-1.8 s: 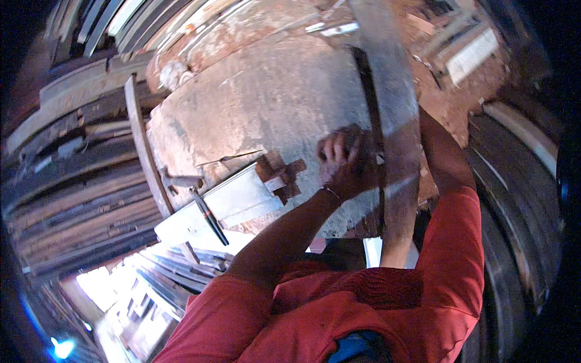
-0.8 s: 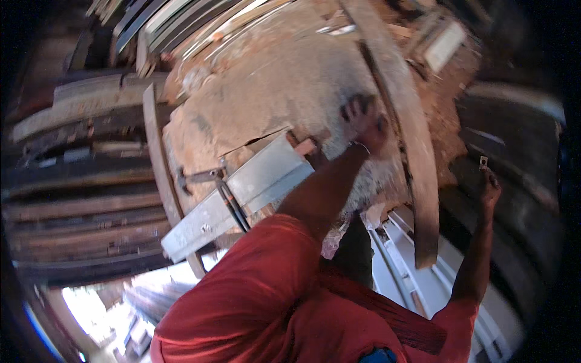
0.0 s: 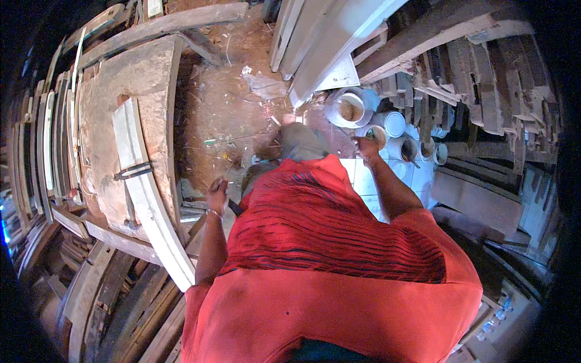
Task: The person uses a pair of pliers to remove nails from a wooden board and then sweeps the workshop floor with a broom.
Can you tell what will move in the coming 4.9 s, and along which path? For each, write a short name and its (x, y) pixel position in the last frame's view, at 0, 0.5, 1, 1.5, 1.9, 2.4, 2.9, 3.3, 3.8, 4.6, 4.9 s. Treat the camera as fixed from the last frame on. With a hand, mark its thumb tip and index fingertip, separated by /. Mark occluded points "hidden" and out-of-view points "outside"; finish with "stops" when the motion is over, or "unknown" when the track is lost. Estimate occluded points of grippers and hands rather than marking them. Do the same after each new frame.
white painted wooden board: (145, 191) (145, 191) (145, 191) (145, 191) (160, 208) stops
black pincer pliers: (133, 172) (133, 172) (133, 172) (133, 172) (135, 172) (130, 163) (147, 197) (154, 208) (152, 212) (144, 217) (141, 219)
small metal latch plate: (354, 139) (391, 141) hidden hidden hidden hidden hidden hidden hidden hidden hidden
left hand: (225, 182)/(223, 180) (261, 220)/(257, 216) (260, 209)/(256, 207) (216, 219)/(212, 217) (172, 222)/(158, 223) (165, 214)/(158, 213) (158, 206)/(142, 222) stops
right hand: (353, 145)/(351, 137) (389, 146)/(390, 147) (394, 138)/(392, 137) (313, 126)/(311, 120) (160, 164)/(150, 143) (142, 154)/(141, 151) (158, 174)/(161, 180) (163, 186)/(168, 191) (161, 190)/(168, 192) (150, 193)/(161, 198) (150, 196)/(159, 200)

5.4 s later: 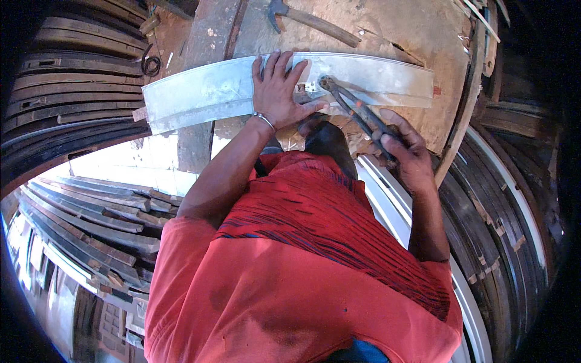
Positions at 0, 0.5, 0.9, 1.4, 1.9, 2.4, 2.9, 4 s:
white painted wooden board: (300, 82) (299, 79) (293, 78) (292, 80) (291, 80) (289, 78) (286, 82) (298, 81)
black pincer pliers: (356, 111) (350, 87) (334, 95) (323, 91) (331, 86) (315, 87) (351, 78) (354, 139)
left hand: (324, 104)/(307, 64) (310, 96)/(314, 73) (306, 97)/(314, 75) (302, 97)/(314, 76) (300, 94)/(311, 73) (298, 91)/(308, 71) (313, 73)/(320, 64) (359, 140)/(365, 123)
right hand: (383, 139)/(378, 121) (384, 84)/(371, 58) (377, 90)/(366, 68) (350, 73)/(365, 61) (374, 61)/(361, 60) (333, 69)/(321, 76) (420, 77)/(390, 48) (380, 133)/(363, 133)

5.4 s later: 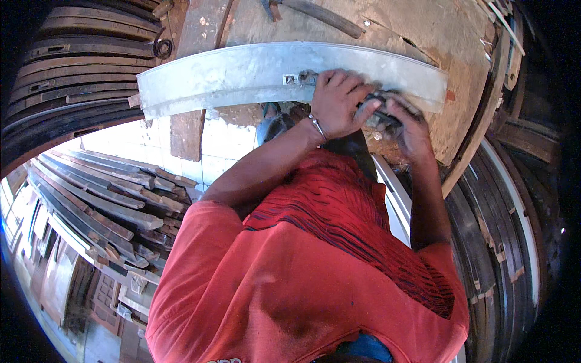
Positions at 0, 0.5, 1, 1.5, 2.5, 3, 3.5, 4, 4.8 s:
white painted wooden board: (290, 73) (290, 73) (290, 76) (288, 80) (278, 83) (278, 83) (278, 79) (264, 95) (264, 95)
black pincer pliers: (365, 100) (340, 74) (341, 107) (319, 104) (316, 100) (309, 104) (313, 100) (316, 96) (309, 99)
left hand: (374, 104)/(369, 92) (314, 67)/(321, 54) (229, 66)/(223, 53) (229, 73)/(223, 60) (234, 81)/(225, 60) (234, 80)/(226, 60) (235, 78)/(225, 61) (264, 80)/(273, 65) (312, 80)/(321, 76)
right hand: (391, 102)/(382, 97) (360, 67)/(365, 52) (373, 120)/(385, 92) (337, 116)/(362, 90) (345, 111)/(367, 97) (339, 105)/(347, 91) (343, 120)/(314, 98) (349, 90)/(332, 68) (347, 101)/(342, 83)

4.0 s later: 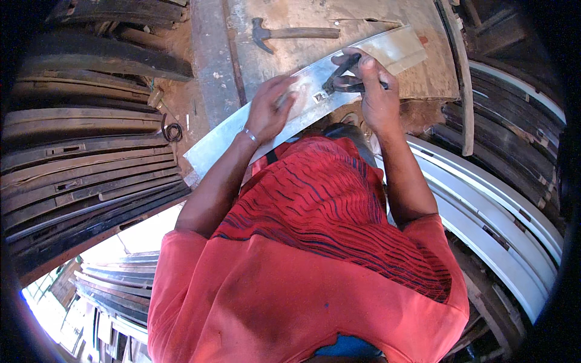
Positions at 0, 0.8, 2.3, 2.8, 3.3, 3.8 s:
white painted wooden board: (304, 95) (304, 95) (304, 95) (304, 95) (307, 93) (328, 83)
black pincer pliers: (345, 77) (341, 83) (340, 75) (344, 80) (346, 89) (417, 95)
left hand: (296, 95)/(295, 82) (330, 79)/(333, 75) (332, 80)/(333, 73) (328, 82)/(329, 74) (317, 113)/(297, 70) (316, 114)/(295, 73)
right hand: (365, 58)/(343, 56) (367, 66)/(355, 62) (366, 61)/(348, 47) (381, 57)/(348, 65) (358, 75)/(343, 78) (465, 108)/(445, 94)

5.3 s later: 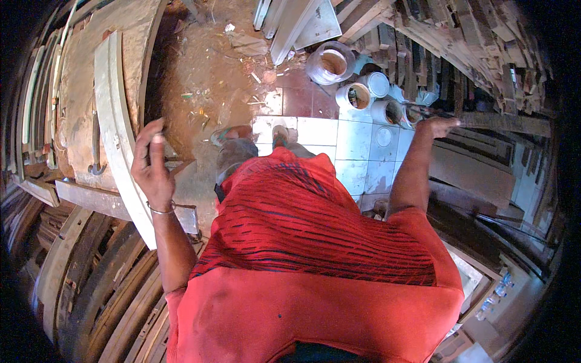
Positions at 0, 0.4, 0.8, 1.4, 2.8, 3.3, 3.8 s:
white painted wooden board: (118, 141) (118, 141) (118, 141) (118, 141) (139, 149) (135, 150) (128, 136)
black pincer pliers: (425, 112) (330, 113) (233, 69) (109, 60) (86, 93) stops
left hand: (156, 135)/(156, 129) (306, 273)/(318, 238) (87, 244)/(57, 189) (122, 245)/(124, 249) (166, 262)/(167, 250) (166, 257)/(172, 249) (173, 255)/(178, 251)
right hand: (458, 121)/(442, 113) (335, 91)/(337, 95) (241, 41)/(245, 54) (99, 48)/(101, 54) (132, 93)/(138, 97) (141, 90)/(146, 94) (140, 95)/(145, 100)

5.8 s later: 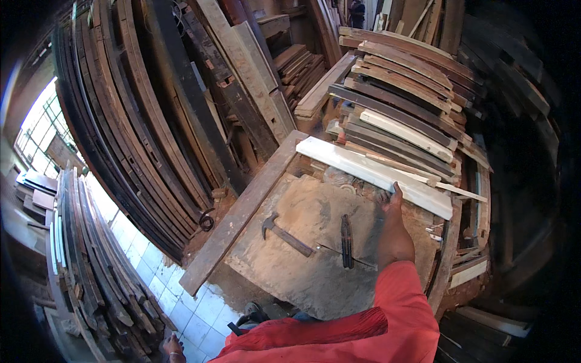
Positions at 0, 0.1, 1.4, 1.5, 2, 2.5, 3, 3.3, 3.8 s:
white painted wooden board: (377, 174) (375, 175) (383, 159) (383, 159) (383, 159) hidden hidden hidden hidden
left hand: (171, 332)/(175, 335) (172, 332)/(175, 334) (176, 352)/(178, 351) (166, 342)/(170, 343) (148, 332)/(152, 334) (121, 289)/(126, 292) (101, 247)/(103, 250) (98, 248)/(101, 249) (89, 213)/(91, 215)
right hand: (394, 182)/(387, 187) (392, 180)/(384, 185) (159, 310)/(163, 305) (159, 298)/(163, 294) (124, 275)/(128, 276) (117, 245)/(120, 247) (108, 200)/(107, 203) (99, 202)/(101, 206) (101, 184)/(104, 182)

